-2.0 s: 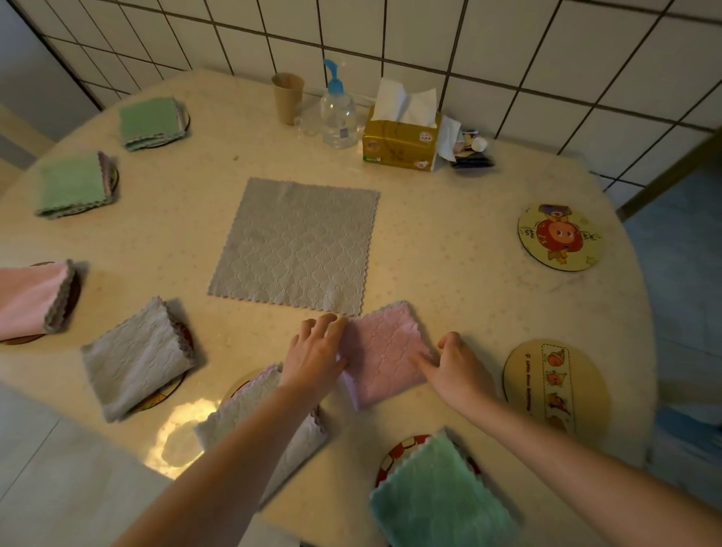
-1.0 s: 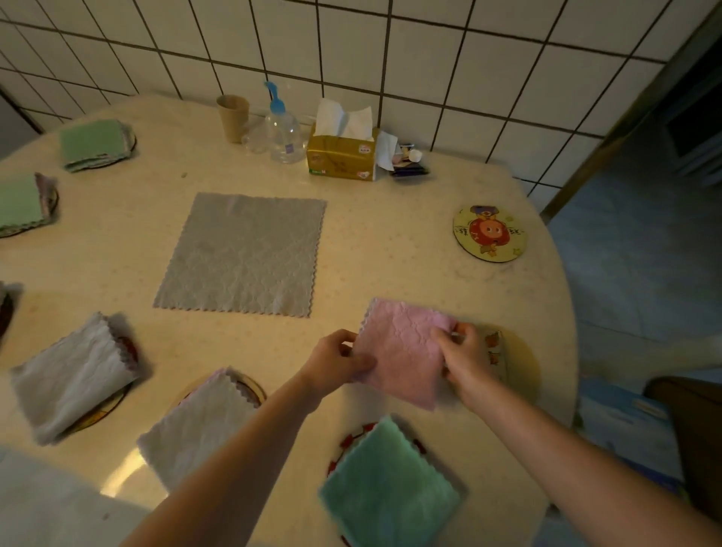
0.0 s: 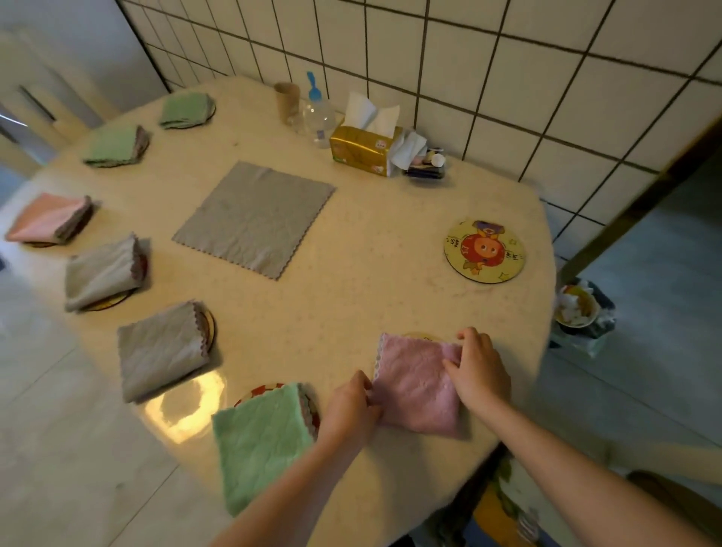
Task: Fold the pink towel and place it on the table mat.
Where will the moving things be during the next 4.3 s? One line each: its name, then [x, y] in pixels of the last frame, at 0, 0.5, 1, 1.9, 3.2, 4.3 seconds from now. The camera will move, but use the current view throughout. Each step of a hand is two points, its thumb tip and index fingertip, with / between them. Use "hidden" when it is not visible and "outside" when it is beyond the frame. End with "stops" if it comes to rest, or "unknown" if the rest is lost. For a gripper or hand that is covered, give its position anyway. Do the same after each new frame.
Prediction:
mauve pink towel: [417, 383] [429, 365] stops
mauve pink towel with gray reverse: [257, 218] [257, 218] [257, 218] [261, 211] [253, 269] [253, 261]
left hand: [376, 408]/[370, 394] [316, 354]/[315, 343] [199, 280]/[213, 266] [180, 236]/[185, 235] [191, 223]/[187, 227] [193, 284]/[212, 268]
right hand: [445, 358]/[459, 340] [400, 323]/[393, 310] [269, 278]/[266, 272] [252, 251]/[259, 238] [303, 258]/[296, 254] [265, 302]/[258, 291]

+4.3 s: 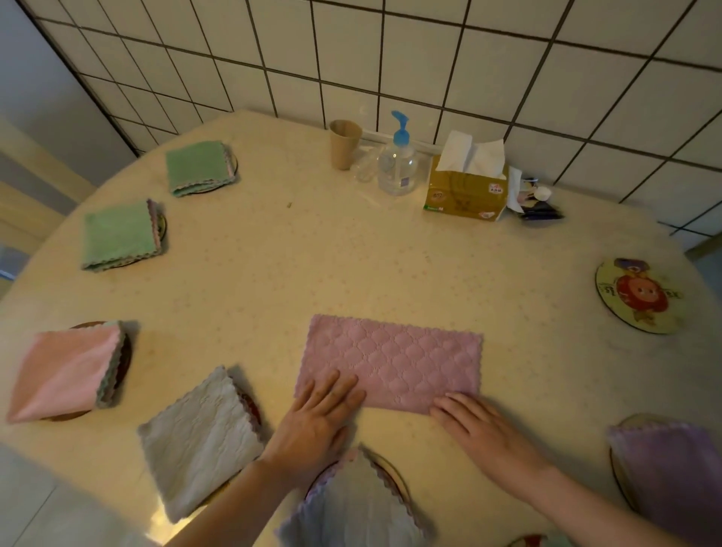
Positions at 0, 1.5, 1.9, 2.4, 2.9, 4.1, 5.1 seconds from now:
mauve pink towel with gray reverse: [390, 363] [434, 423] [408, 391] [403, 389] [408, 386] [555, 367] [645, 293]
left hand: [350, 425]/[360, 392] [414, 472]/[420, 461] [377, 399]/[382, 413] [370, 391]/[353, 392] [368, 385]/[367, 351] [526, 384]/[518, 386] [645, 316]/[641, 322]
right hand: [473, 433]/[437, 412] [503, 449]/[465, 436] [433, 368]/[445, 375] [429, 359]/[440, 363] [451, 394]/[468, 380] [606, 335]/[603, 345] [678, 246]/[665, 246]

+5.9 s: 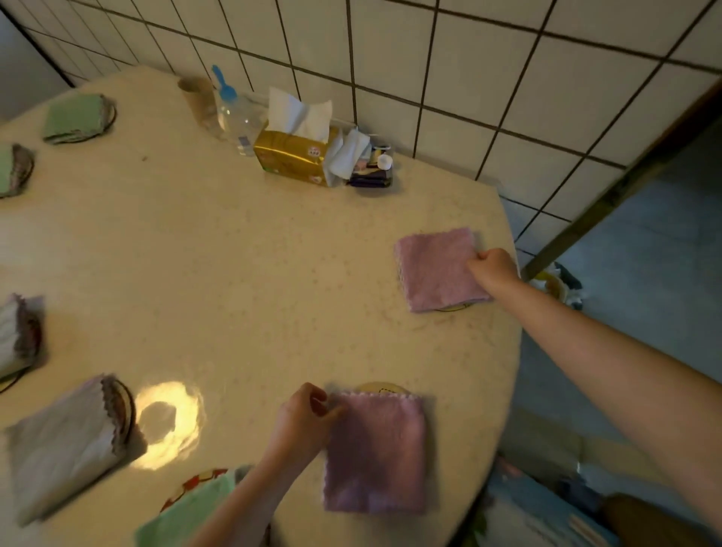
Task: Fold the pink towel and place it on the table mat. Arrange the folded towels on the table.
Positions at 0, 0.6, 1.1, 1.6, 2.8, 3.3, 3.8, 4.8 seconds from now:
mauve pink towel: [376, 451] [377, 449] [392, 449] [376, 443] [418, 416] stops
mauve pink towel with gray reverse: [440, 270] [438, 265] [445, 267] [447, 269] [458, 266] stops
green towel: [186, 517] [186, 517] [186, 517] [186, 517] outside outside [223, 533] [257, 520]
gray towel: [65, 445] [65, 445] [65, 445] [65, 445] [67, 447] [70, 444] [27, 457] [80, 435]
left hand: [343, 403]/[328, 402] [353, 407]/[347, 408] [374, 424]/[385, 376] [363, 407]/[356, 374] [31, 471]/[20, 457] [42, 458]/[24, 475] outside/[10, 432] [40, 416]/[47, 401]
right hand: [470, 256]/[472, 267] [457, 249]/[458, 252] [467, 269]/[465, 264] [468, 278]/[496, 271] [226, 506]/[263, 484] [200, 535]/[210, 517] outside/[217, 534] outside/[262, 538]

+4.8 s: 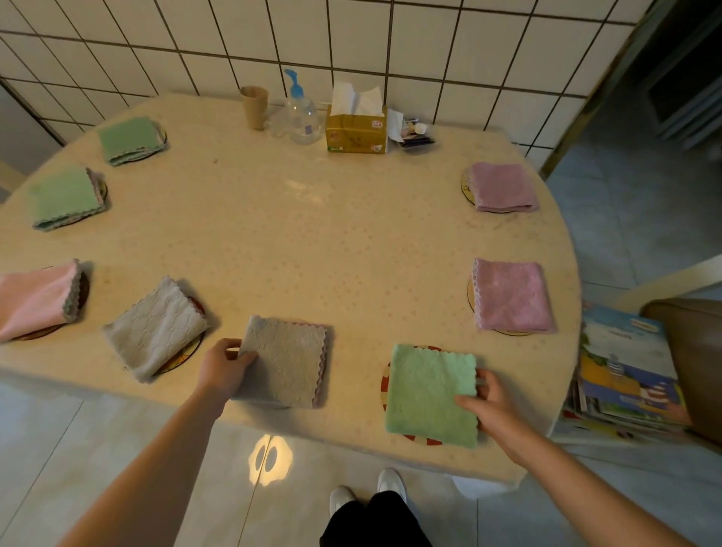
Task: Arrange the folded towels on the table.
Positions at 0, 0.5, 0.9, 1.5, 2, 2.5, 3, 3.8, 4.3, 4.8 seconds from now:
green towel: [432, 395] [435, 398] [463, 385] [463, 385] [463, 385] [463, 385] [463, 385] [463, 385] hidden hidden
gray towel: [156, 328] [156, 328] [156, 328] [186, 332] [202, 343] [191, 337] [205, 340] [222, 342] [233, 356] [233, 356]
salmon pink towel: [37, 300] [37, 300] [37, 300] [8, 298] [41, 300] [53, 302] [61, 299] [82, 310] [93, 323] [93, 323]
green towel: [65, 197] [65, 197] [65, 197] [65, 197] [65, 197] [65, 197] [65, 197] [65, 197] [65, 197] [80, 205]
left hand: [252, 349]/[245, 344] [245, 351]/[236, 345] [187, 330]/[183, 321] [25, 331]/[22, 328] [35, 315]/outside [21, 307]/[4, 317] [9, 295]/[13, 280] outside/[7, 288] outside/[1, 251] [32, 197]/[28, 193]
right hand: [454, 399]/[466, 373] [472, 401]/[470, 374] [345, 341]/[343, 325] [174, 319]/[186, 301] [168, 313]/[202, 301] [140, 307]/[160, 304] [161, 333]/[173, 327] [178, 343]/[188, 313] [143, 282]/[148, 272] [121, 163]/[123, 159]

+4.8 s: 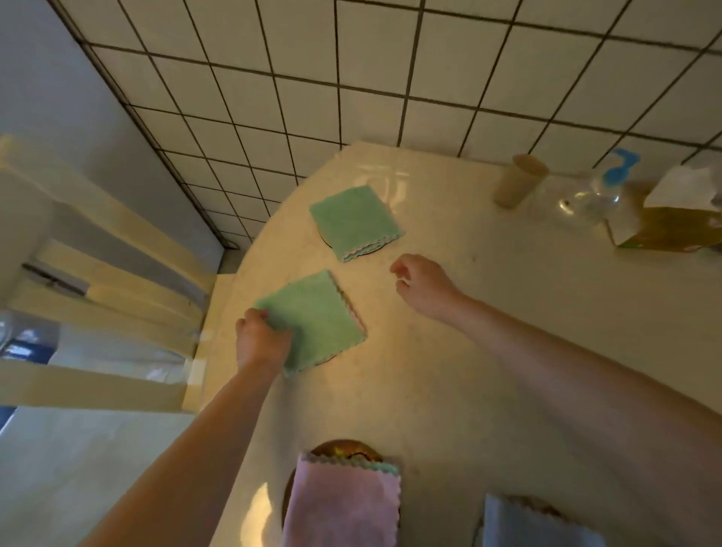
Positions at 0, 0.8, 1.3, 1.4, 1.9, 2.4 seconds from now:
green towel: [354, 222] [350, 223] [345, 220] [339, 207] [349, 215] [351, 219]
left hand: [284, 328]/[266, 315] [291, 314]/[287, 297] [295, 306]/[300, 299] [298, 305]/[299, 298] [288, 293]/[285, 293] [291, 294]/[275, 288]
right hand: [402, 282]/[394, 271] [355, 208]/[375, 210] [342, 206]/[354, 213] [345, 197]/[348, 203] [365, 215]/[376, 209] [374, 224]/[382, 207]

